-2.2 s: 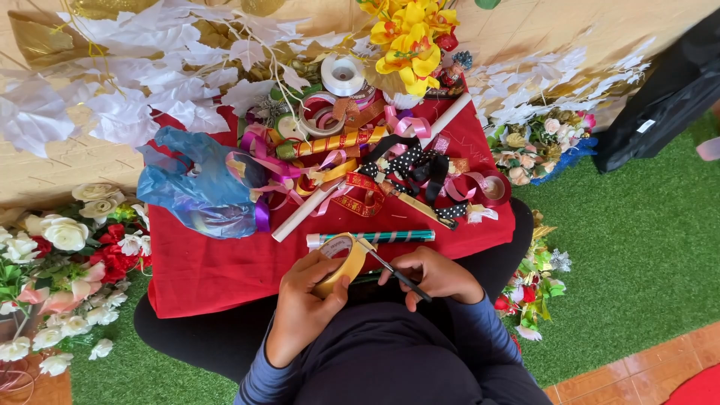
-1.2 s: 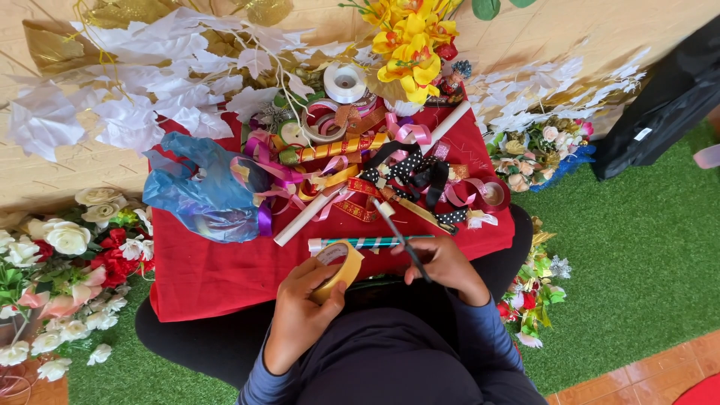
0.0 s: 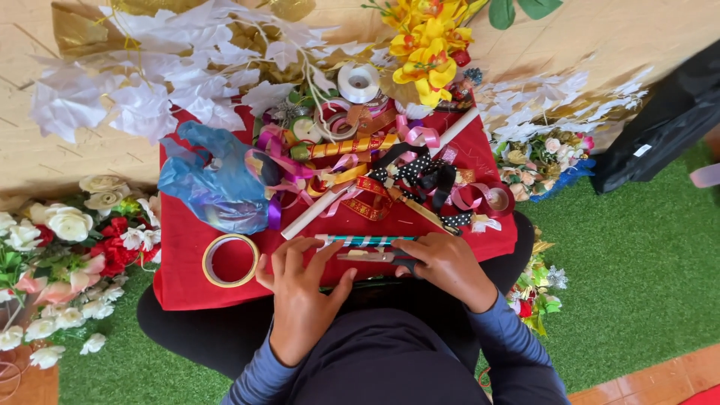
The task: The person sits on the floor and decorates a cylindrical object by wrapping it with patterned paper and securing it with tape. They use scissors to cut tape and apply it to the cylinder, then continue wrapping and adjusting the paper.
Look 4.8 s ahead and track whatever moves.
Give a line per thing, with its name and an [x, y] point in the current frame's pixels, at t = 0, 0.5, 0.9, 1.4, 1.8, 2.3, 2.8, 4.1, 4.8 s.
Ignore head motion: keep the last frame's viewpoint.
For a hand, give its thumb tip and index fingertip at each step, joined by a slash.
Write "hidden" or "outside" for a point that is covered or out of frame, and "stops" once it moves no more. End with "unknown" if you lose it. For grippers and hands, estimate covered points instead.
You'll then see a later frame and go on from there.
black-handled scissors: [385, 258] [393, 269] [392, 267] [391, 262] [400, 194] [404, 193] stops
left hand: [350, 269]/[338, 244] [351, 262]/[349, 262] [352, 270]/[344, 254] [340, 264]/[341, 263] [303, 247]/[301, 245] [314, 254]/[312, 251] [363, 271]/[362, 267] [343, 267]/[337, 254] [324, 259]/[310, 259]
right hand: [421, 255]/[396, 242] [426, 261]/[403, 250] [421, 260]/[403, 249] [425, 260]/[404, 243] [436, 197]/[423, 179] [416, 210]/[416, 172] [370, 274]/[372, 262] [422, 186]/[427, 175] [337, 253]/[328, 233]

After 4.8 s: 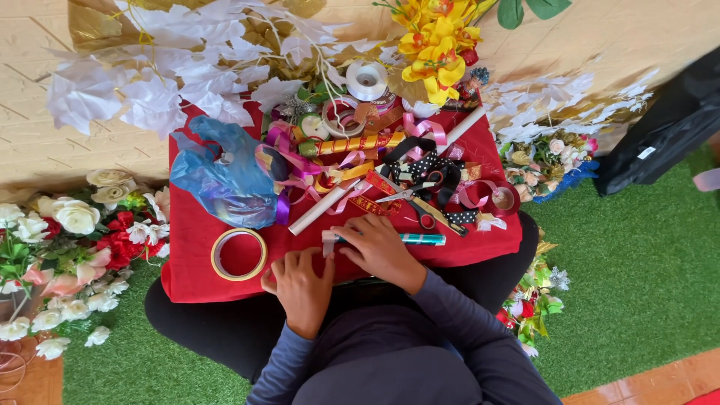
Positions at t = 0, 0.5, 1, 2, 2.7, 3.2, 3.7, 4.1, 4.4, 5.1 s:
teal striped paper tube: [382, 237] [390, 236] [399, 243] [390, 232] stops
left hand: [330, 255]/[316, 255] [331, 254]/[324, 252] [383, 254]/[372, 231] [370, 247]/[363, 259] [362, 241]/[355, 252] [349, 239]/[343, 247] [351, 239]/[342, 245] [353, 237]/[347, 242] [342, 241]/[344, 243] [351, 235]/[345, 210]
right hand: [343, 249]/[334, 229] [354, 241]/[339, 228] [393, 247]/[393, 230] [382, 241]/[399, 231] [376, 238]/[368, 238] [351, 240]/[350, 244] [353, 236]/[344, 235] [356, 240]/[342, 239] [354, 242]/[346, 238] [371, 238]/[351, 231]

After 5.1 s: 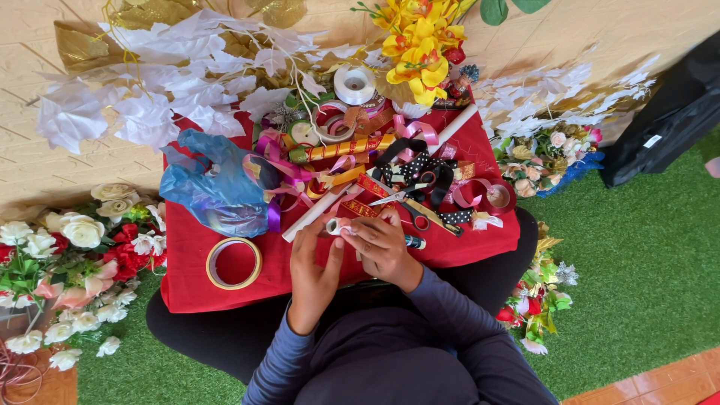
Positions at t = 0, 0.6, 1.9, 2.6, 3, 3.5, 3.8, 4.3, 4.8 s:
teal striped paper tube: [371, 233] [372, 237] [372, 245] [373, 246] [373, 245] [365, 250] [373, 249] stops
left hand: [340, 239]/[332, 214] [339, 238]/[335, 221] [321, 252]/[320, 244] [325, 252]/[322, 240] [323, 252]/[323, 241] [323, 255]/[323, 242] [325, 258]/[324, 244] stops
right hand: [360, 241]/[340, 234] [358, 240]/[344, 230] [415, 193]/[412, 180] [425, 186]/[424, 184] [425, 187]/[425, 184] [365, 248]/[367, 245] [339, 265]/[340, 260] stops

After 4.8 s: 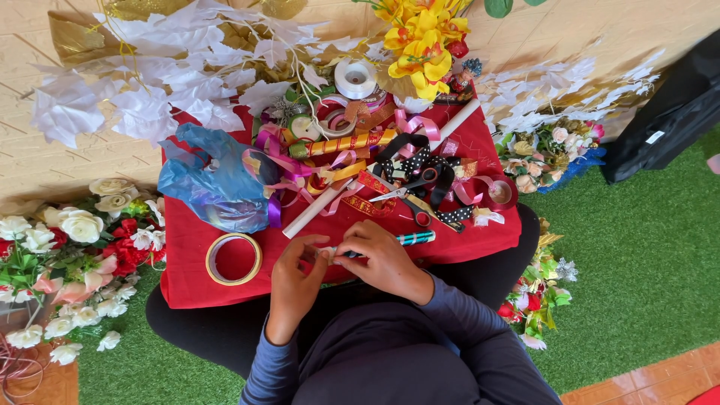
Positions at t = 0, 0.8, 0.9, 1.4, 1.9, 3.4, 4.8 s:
teal striped paper tube: [377, 246] [378, 246] [378, 246] [374, 245] [378, 244] [378, 246] [361, 249]
right hand: [339, 258]/[338, 255] [333, 261]/[333, 239] [335, 261]/[335, 245] [335, 259]/[331, 244] [344, 248]/[337, 244] [351, 255]/[352, 253] [405, 220]/[408, 211]

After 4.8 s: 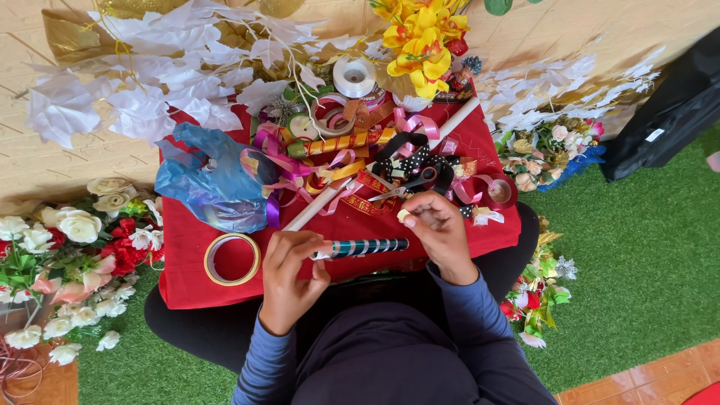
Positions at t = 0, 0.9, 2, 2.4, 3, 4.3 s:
teal striped paper tube: [360, 247] [366, 236] [373, 241] [372, 239] [360, 237] [365, 239]
left hand: [319, 257]/[330, 240] [359, 236]/[368, 224] [358, 238]/[360, 229] [355, 238]/[360, 224] stops
right hand: [404, 218]/[407, 209] [379, 267]/[371, 267] [413, 194]/[408, 189] [399, 235]/[395, 236] [361, 239]/[360, 235] [359, 227]/[358, 224]

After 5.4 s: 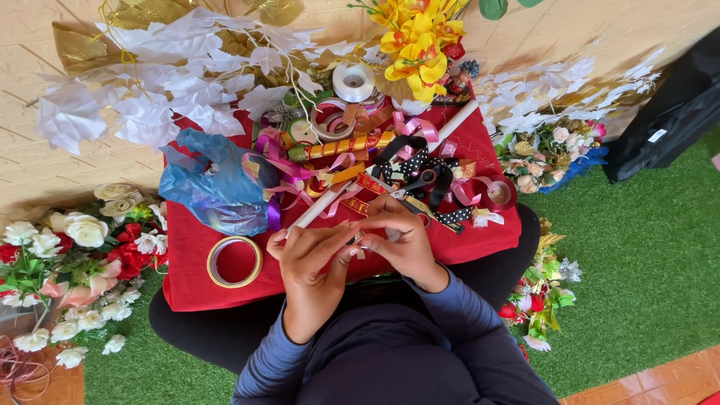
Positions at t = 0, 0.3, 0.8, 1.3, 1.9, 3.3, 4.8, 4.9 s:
teal striped paper tube: [362, 241] [368, 241] [367, 239] [366, 235] [359, 231] [387, 250] [368, 240] [371, 237]
left hand: [358, 243]/[359, 225] [355, 243]/[352, 224] [356, 241]/[352, 223] [346, 231]/[336, 202] [342, 255]/[338, 196] [342, 215]/[342, 220] [349, 205]/[350, 207] [347, 208]/[348, 210]
right hand: [360, 238]/[355, 224] [370, 229]/[356, 225] [371, 231]/[360, 223] [372, 235]/[363, 206] [359, 243]/[354, 221] [393, 233]/[381, 211] [364, 251]/[368, 223] [368, 249]/[373, 220]

